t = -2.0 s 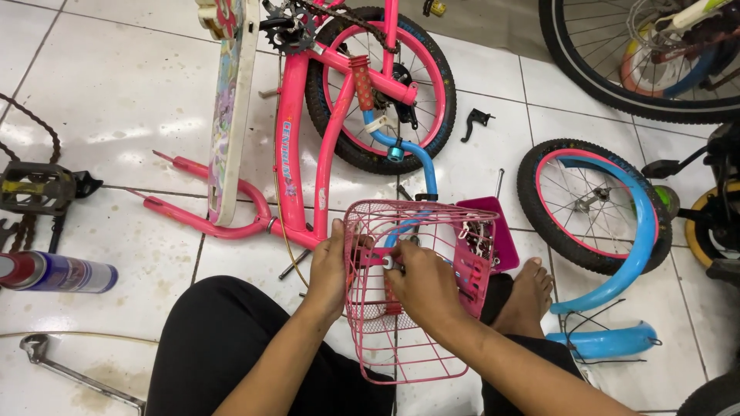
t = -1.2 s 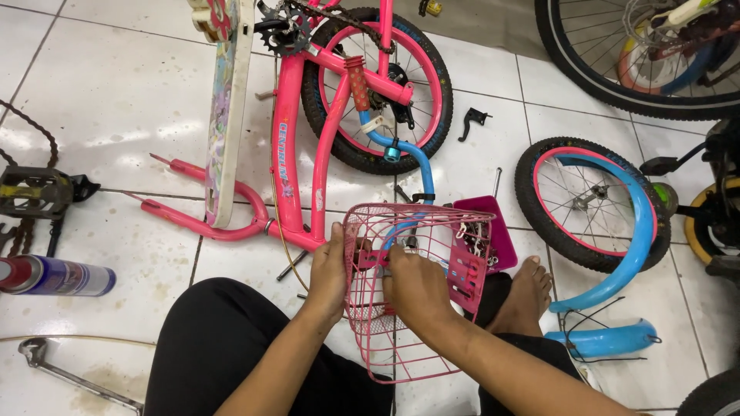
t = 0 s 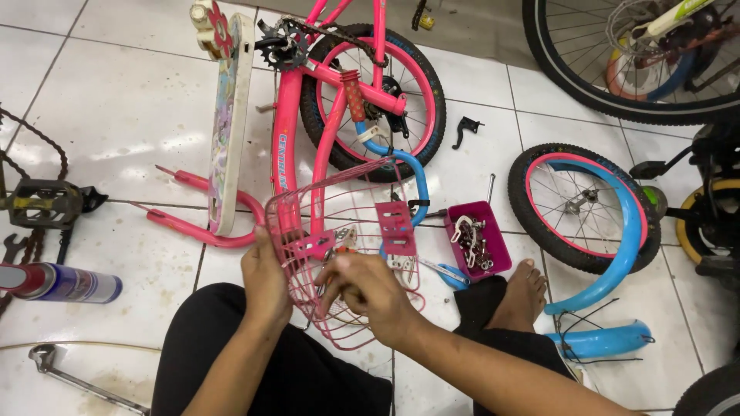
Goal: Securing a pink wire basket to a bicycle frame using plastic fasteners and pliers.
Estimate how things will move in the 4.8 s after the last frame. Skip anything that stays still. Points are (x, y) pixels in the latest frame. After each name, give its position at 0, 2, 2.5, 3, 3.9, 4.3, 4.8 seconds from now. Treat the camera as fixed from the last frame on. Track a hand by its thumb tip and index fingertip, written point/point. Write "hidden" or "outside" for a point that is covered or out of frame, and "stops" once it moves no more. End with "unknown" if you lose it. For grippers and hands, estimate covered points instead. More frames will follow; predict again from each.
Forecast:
pink wire basket: (345, 252) (332, 246) (345, 233) (342, 235) (350, 231) (352, 236) (366, 234)
small silver wrench: (328, 273) (318, 323) hidden hidden hidden hidden (354, 302)
right hand: (346, 263)/(322, 287) (335, 323)/(312, 279) (349, 305)/(327, 270) (351, 306)/(327, 268) (351, 300)/(334, 261) (354, 301)/(337, 261) (368, 310)/(348, 270)

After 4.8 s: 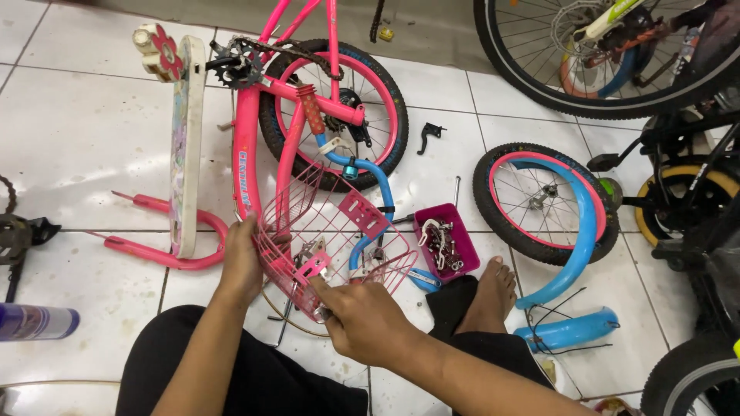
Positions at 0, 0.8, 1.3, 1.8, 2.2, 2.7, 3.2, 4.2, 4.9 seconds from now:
pink wire basket: (333, 240) (377, 215) (377, 238) (386, 254) (387, 257) (389, 259) (394, 259) (344, 242) (348, 241)
small silver wrench: (323, 310) hidden hidden (373, 253) (368, 242) (369, 247) (389, 238) (437, 215) (382, 271)
red-handled screwdriver: hidden hidden (308, 248) (314, 245) (315, 244) (314, 246) (317, 248) (272, 242) (278, 236)
left hand: (250, 216)/(261, 218) (294, 264)/(315, 225) (333, 260)/(324, 229) (348, 264)/(330, 236) (343, 262)/(330, 237) (347, 270)/(332, 237) (353, 275)/(337, 236) (303, 252)/(286, 229) (302, 247)/(292, 223)
right hand: (337, 316)/(314, 278) (384, 307)/(355, 272) (354, 320)/(348, 286) (383, 254)/(375, 248) (373, 254)/(374, 248) (385, 255)/(386, 252) (371, 250)/(370, 246) (451, 203)/(451, 197) (404, 277)/(403, 266)

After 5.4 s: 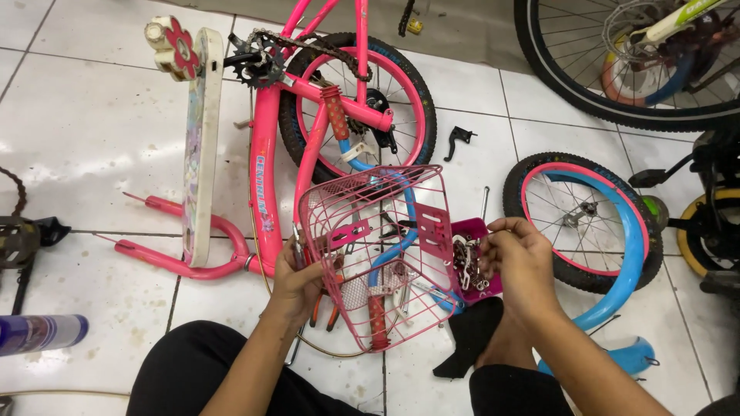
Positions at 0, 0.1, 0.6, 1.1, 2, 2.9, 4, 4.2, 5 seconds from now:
pink wire basket: (377, 254) (381, 251) (394, 256) (423, 266) (400, 277) (417, 279) (404, 290) (399, 290) (398, 266)
red-handled screwdriver: (298, 251) (302, 251) (310, 266) (331, 284) hidden hidden (326, 253) (325, 252) (355, 264)
left hand: (332, 266)/(313, 238) (337, 266)/(317, 240) (359, 292)/(334, 247) (387, 312)/(344, 284) (397, 318)/(381, 307) (407, 332)/(360, 334) (369, 275)/(334, 256) (365, 269)/(335, 255) (392, 279)/(366, 270)
right hand: (488, 237)/(483, 232) (473, 247)/(467, 241) (367, 262)/(370, 253) (403, 269)/(388, 245) (441, 255)/(456, 224) (391, 301)/(375, 275) (392, 276)/(381, 267) (392, 273)/(377, 266) (425, 307)/(453, 241)

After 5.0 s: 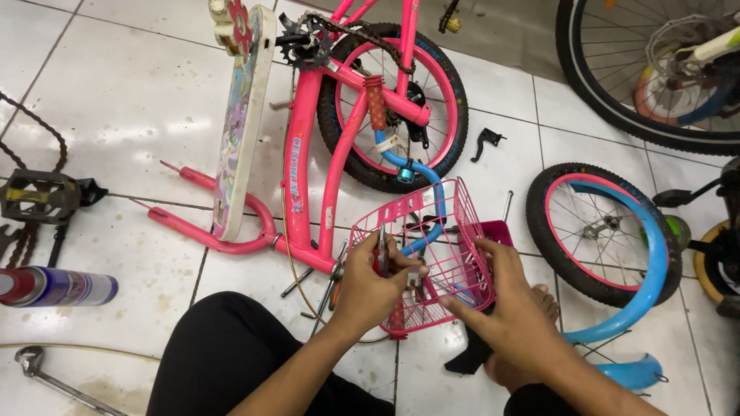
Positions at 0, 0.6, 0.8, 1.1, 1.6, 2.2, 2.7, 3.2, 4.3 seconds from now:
pink wire basket: (423, 260) (425, 268) (430, 272) (429, 271) (428, 274) (432, 274) (426, 276) (430, 280) (434, 285)
red-handled screwdriver: (383, 253) (374, 254) (379, 255) (400, 282) (417, 303) (439, 277) (456, 255) (451, 274) (444, 286)
left hand: (417, 271)/(393, 260) (399, 262)/(384, 265) (407, 280)/(391, 259) (413, 284)/(411, 301) (426, 306)/(422, 279) (414, 306)/(424, 276) (419, 302)/(419, 277) (427, 329)/(416, 286) (415, 310)/(438, 281)
right hand: (447, 302)/(478, 241) (458, 274)/(471, 239) (464, 279)/(479, 250) (466, 290)/(483, 259) (465, 293)/(484, 266) (432, 317)/(414, 298) (469, 276)/(467, 261) (467, 288)/(464, 273) (460, 300)/(456, 284)

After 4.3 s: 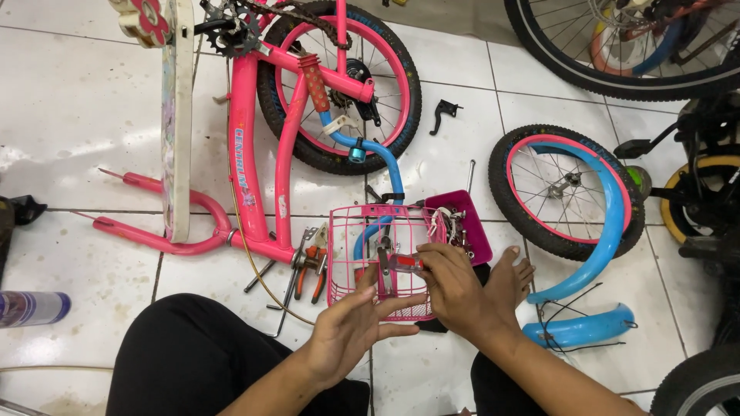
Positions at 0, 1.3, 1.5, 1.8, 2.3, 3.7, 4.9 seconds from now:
pink wire basket: (387, 261) (387, 262) (385, 264) (381, 263) (388, 261) (396, 263) (392, 242)
red-handled screwdriver: (404, 262) (408, 265) (400, 269) (394, 267) (405, 255) (417, 244) (439, 246)
left hand: (367, 288)/(393, 257) (374, 293)/(357, 247) (391, 301)/(365, 250) (382, 292)/(372, 253) (369, 282)/(377, 256) (389, 284)/(380, 265) (410, 270)/(384, 248)
right hand: (421, 274)/(415, 259) (427, 276)/(420, 258) (424, 279)/(415, 262) (414, 278)/(407, 262) (432, 269)/(418, 256) (433, 257)/(426, 249) (430, 252)/(432, 232)

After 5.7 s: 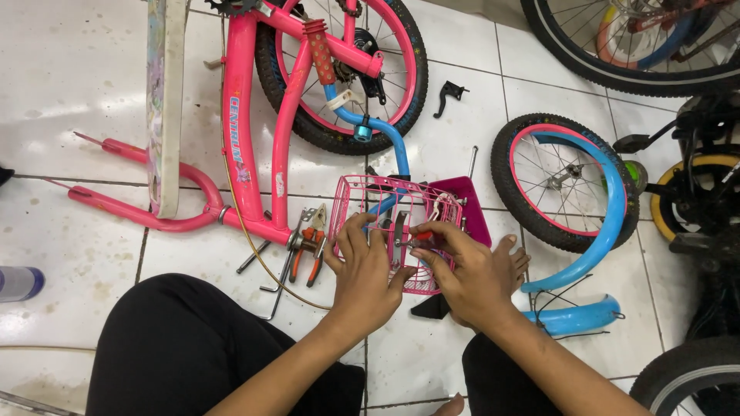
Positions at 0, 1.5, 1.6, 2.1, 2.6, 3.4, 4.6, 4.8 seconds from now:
red-handled screwdriver: (422, 238) (430, 232) (427, 234) (407, 252) (405, 257) (408, 250) stops
left hand: (413, 270)/(390, 244) (415, 269)/(390, 244) (414, 267)/(390, 244) (410, 266)/(390, 243) (396, 271)/(385, 242) (399, 273)/(388, 245) (408, 278)/(396, 248) (409, 278)/(396, 249)
right hand: (423, 254)/(421, 228) (422, 247)/(431, 224) (419, 252)/(428, 228) (420, 266)/(408, 241) (408, 268)/(404, 243) (420, 265)/(411, 251) (412, 263)/(410, 244) (415, 261)/(410, 251)

